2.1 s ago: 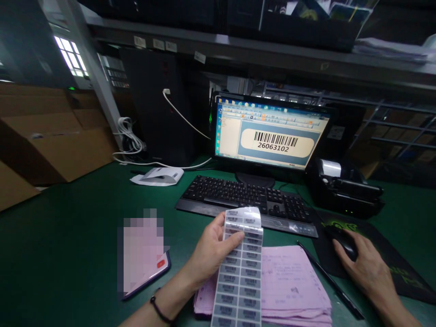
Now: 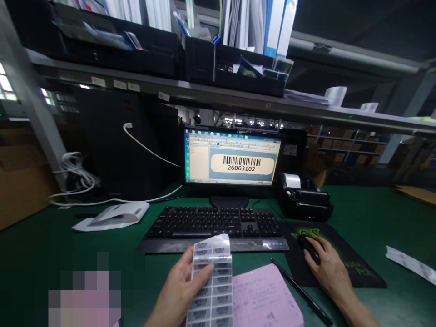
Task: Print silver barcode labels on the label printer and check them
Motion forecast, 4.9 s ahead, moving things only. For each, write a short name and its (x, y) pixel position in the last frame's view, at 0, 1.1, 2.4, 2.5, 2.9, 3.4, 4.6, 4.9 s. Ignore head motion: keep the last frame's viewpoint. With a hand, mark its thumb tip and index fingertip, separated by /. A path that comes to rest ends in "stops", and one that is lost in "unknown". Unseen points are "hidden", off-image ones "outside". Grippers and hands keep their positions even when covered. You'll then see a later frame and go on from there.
right hand: (307, 251)/(307, 238) (305, 253)/(305, 239) (302, 255)/(300, 239) (302, 254)/(301, 236) (264, 228)/(258, 216) (236, 221)/(232, 209) stops

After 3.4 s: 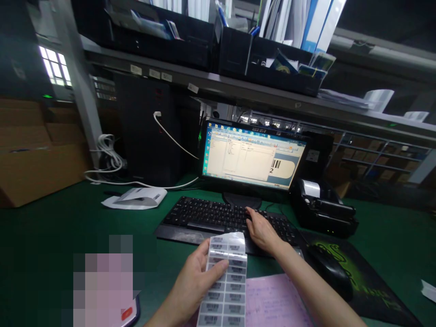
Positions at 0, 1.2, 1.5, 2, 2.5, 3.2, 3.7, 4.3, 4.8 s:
strip of silver barcode labels: (225, 299) (223, 300) (223, 306) (222, 319) (222, 314) (226, 287) (226, 288) outside outside
left hand: (231, 258)/(228, 244) (230, 258)/(228, 244) (231, 257)/(228, 243) (231, 259)/(229, 245) (231, 259)/(228, 247) (233, 254)/(226, 242) (232, 258)/(226, 243) (233, 259)/(227, 245) (233, 268)/(228, 248)
right hand: (248, 221)/(246, 208) (248, 221)/(245, 209) (249, 221)/(246, 208) (266, 225)/(263, 212) (289, 226)/(285, 214) (294, 230)/(288, 222) (292, 232)/(287, 225) (294, 234)/(291, 225) unknown

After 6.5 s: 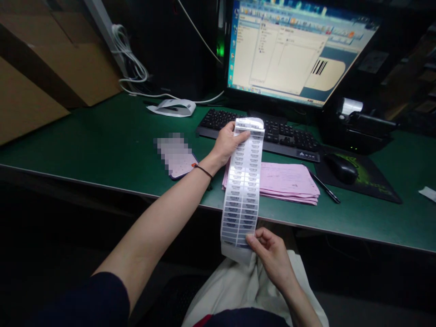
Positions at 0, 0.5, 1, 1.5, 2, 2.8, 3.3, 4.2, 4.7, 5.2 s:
strip of silver barcode labels: (243, 189) (243, 198) (243, 199) (242, 199) (242, 199) (241, 200) (242, 200) (240, 205) (241, 196) (241, 183)
right hand: (247, 236)/(250, 245) (253, 240)/(254, 248) (254, 241)/(255, 247) (252, 253)/(252, 250) (253, 254)/(253, 251) (244, 258)/(238, 250) (238, 257)/(232, 253) unknown

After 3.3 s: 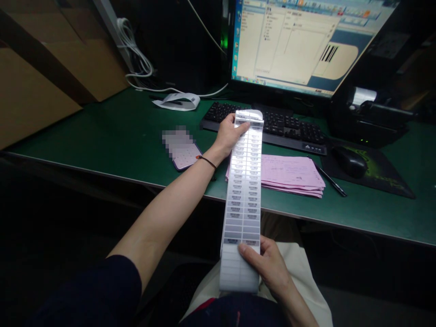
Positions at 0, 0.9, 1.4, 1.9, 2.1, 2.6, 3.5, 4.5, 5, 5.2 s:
strip of silver barcode labels: (245, 191) (243, 196) (244, 187) (244, 175) (244, 163) (246, 153) (244, 162) (245, 160) (245, 159) (245, 155)
black computer mouse: (349, 161) (349, 161) (349, 161) (349, 161) (349, 161) (339, 155) stops

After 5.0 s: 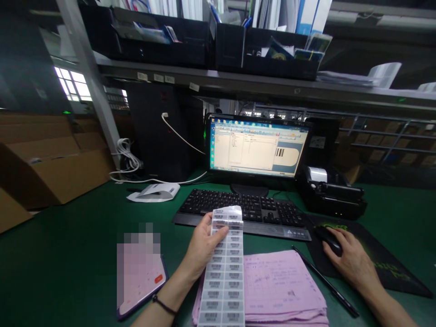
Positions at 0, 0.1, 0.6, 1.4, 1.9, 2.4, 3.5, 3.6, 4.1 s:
strip of silver barcode labels: (224, 280) (224, 273) (225, 266) stops
black computer mouse: (329, 241) (328, 241) (328, 240) (342, 246) (342, 246) (342, 246) (324, 234) (328, 237) (332, 242)
right hand: (325, 244)/(327, 229) (325, 243)/(326, 228) (324, 243)/(325, 229) (300, 220)/(293, 215) (294, 221)/(287, 211) (291, 214)/(285, 203) (320, 229)/(319, 219) (326, 238)/(327, 226) (328, 245)/(328, 231)

